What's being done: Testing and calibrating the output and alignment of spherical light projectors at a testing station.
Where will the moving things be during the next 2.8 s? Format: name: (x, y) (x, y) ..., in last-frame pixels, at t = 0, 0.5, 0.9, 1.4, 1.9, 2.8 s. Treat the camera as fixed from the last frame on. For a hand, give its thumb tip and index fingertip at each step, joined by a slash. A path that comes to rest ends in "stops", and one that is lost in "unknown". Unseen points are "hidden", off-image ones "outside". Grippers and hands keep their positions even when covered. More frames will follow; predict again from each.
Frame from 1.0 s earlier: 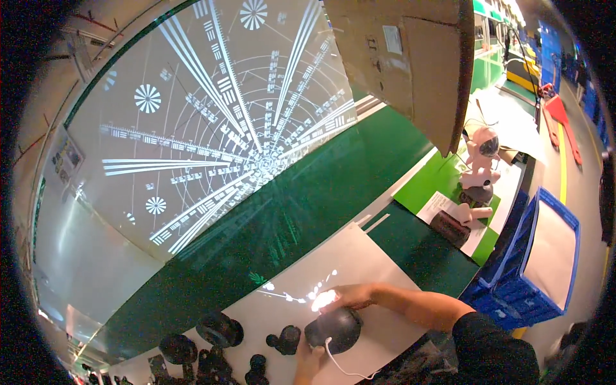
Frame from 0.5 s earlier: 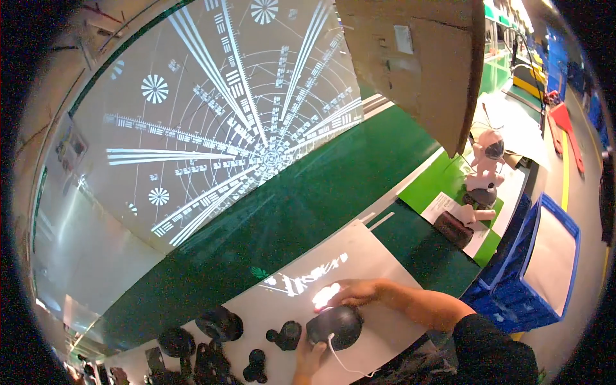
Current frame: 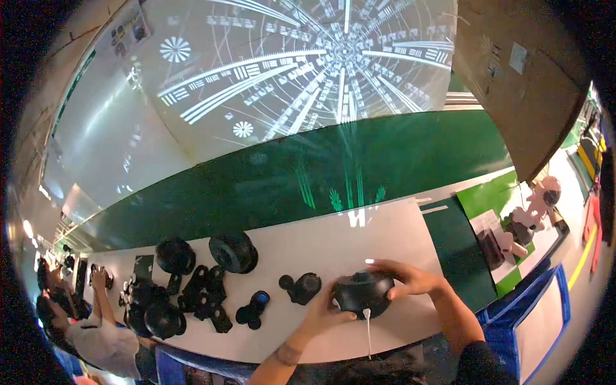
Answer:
left hand: (355, 316)/(344, 278) (345, 305)/(334, 271) (324, 286)/(318, 275) (326, 285)/(321, 276) unknown
right hand: (387, 299)/(371, 261) (398, 267)/(381, 249) (402, 244)/(394, 246) (402, 245)/(394, 247) (401, 246)/(394, 248) (402, 311)/(380, 259)

